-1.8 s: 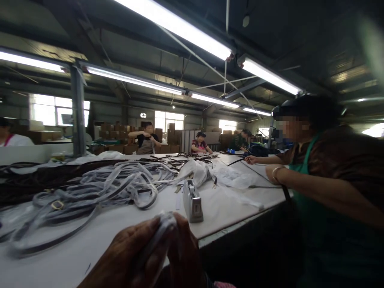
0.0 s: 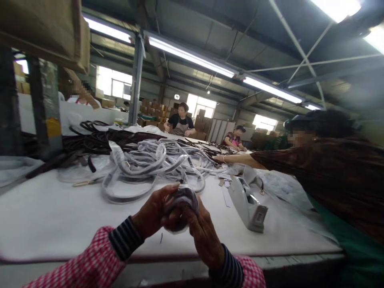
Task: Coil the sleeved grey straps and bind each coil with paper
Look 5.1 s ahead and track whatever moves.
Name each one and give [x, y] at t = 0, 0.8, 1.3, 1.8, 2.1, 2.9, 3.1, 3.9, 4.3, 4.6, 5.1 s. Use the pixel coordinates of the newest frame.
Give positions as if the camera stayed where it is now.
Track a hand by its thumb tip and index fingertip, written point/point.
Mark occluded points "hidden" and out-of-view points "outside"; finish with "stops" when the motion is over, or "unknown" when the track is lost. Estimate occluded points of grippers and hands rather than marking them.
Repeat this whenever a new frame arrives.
sleeved grey strap: [179, 208] [189, 201] [193, 222] [186, 208] [188, 207] [181, 196] [176, 196] [176, 197] stops
brown and white paper strip: hidden hidden hidden hidden hidden hidden [219, 196] [213, 209] [219, 205] [199, 200] [185, 201]
white paper strip: hidden hidden hidden hidden hidden hidden hidden hidden [212, 211] [215, 212] [221, 217]
left hand: [178, 184]/[171, 217] [196, 203]/[197, 203] [191, 232]/[189, 232] [182, 215]/[185, 212] [187, 216]/[185, 216] [181, 193]/[180, 202] [176, 189]/[178, 196] [178, 190]/[179, 194] [178, 192]/[181, 195] [179, 192]/[183, 197] [179, 190]/[179, 199]
right hand: [187, 213]/[179, 204] [199, 205]/[196, 205] [199, 238]/[193, 215] [185, 218]/[187, 213] [189, 217]/[188, 211] unknown

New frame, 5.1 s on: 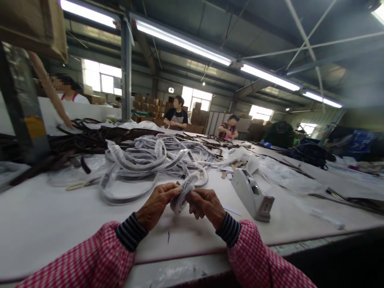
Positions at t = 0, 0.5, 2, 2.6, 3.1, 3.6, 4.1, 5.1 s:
sleeved grey strap: [183, 196] [187, 197] [183, 204] [184, 205] [186, 207] [190, 207] [186, 204] [181, 193]
brown and white paper strip: [191, 197] [196, 193] hidden hidden [186, 215] [191, 213] [188, 207] [183, 194]
left hand: [184, 187]/[184, 196] [190, 198]/[185, 203] [189, 213]/[184, 209] [188, 213]/[188, 213] [186, 218]/[184, 218] [188, 217]/[187, 216] [187, 212]/[183, 212] [183, 197]/[179, 202]
right hand: [191, 192]/[189, 200] [196, 213]/[186, 216] [185, 212]/[189, 209] [189, 210]/[183, 211] [196, 232]/[184, 217] [192, 238]/[187, 215] [272, 192]/[271, 197] [270, 213]/[276, 221]

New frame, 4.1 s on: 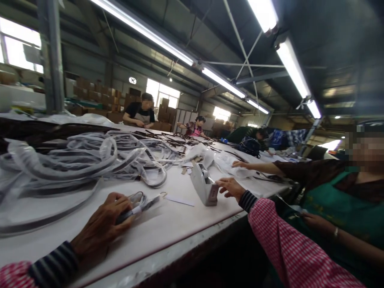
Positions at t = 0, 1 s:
sleeved grey strap: [135, 208] [129, 197]
brown and white paper strip: [137, 210] [131, 197]
left hand: [135, 216]/[132, 217] [129, 200]/[126, 207]
right hand: [217, 180]/[217, 185] [214, 198]/[219, 204]

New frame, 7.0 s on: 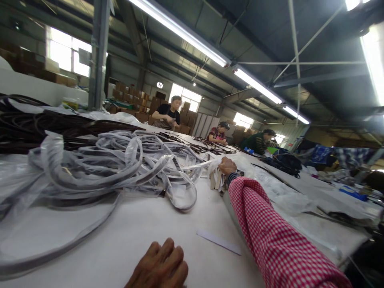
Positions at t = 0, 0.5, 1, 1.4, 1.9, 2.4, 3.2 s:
bunch of paper strips: hidden [220, 200] [217, 209] [215, 219] [220, 224] [221, 219] [225, 226]
left hand: [179, 273]/[177, 279] [182, 282]/outside [182, 285]/outside [184, 282]/outside [218, 231]/[209, 233] [222, 212]/[217, 216] [185, 200]/[183, 197]

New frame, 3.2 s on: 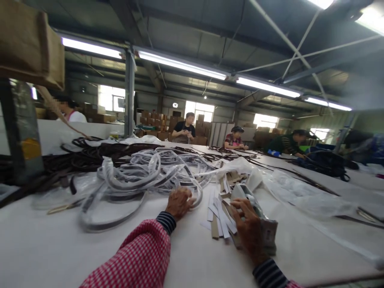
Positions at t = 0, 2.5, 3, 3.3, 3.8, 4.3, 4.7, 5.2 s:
sleeved grey strap: [196, 200] hidden hidden hidden hidden outside outside hidden
left hand: [190, 198]/[189, 195] outside unknown

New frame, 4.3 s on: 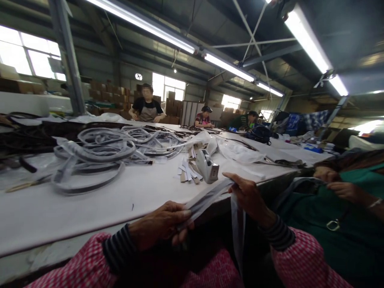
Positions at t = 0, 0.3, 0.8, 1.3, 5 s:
sleeved grey strap: [209, 197] [202, 202] [208, 220] [204, 224] [190, 219]
left hand: [192, 211]/[192, 229] [195, 201]/[188, 220] [203, 230]/[201, 243] [207, 251]/[206, 254] [203, 236]/[200, 237]
right hand: [234, 184]/[223, 176] [215, 203]/[205, 190] [224, 210]/[210, 203] [221, 205]/[206, 196] unknown

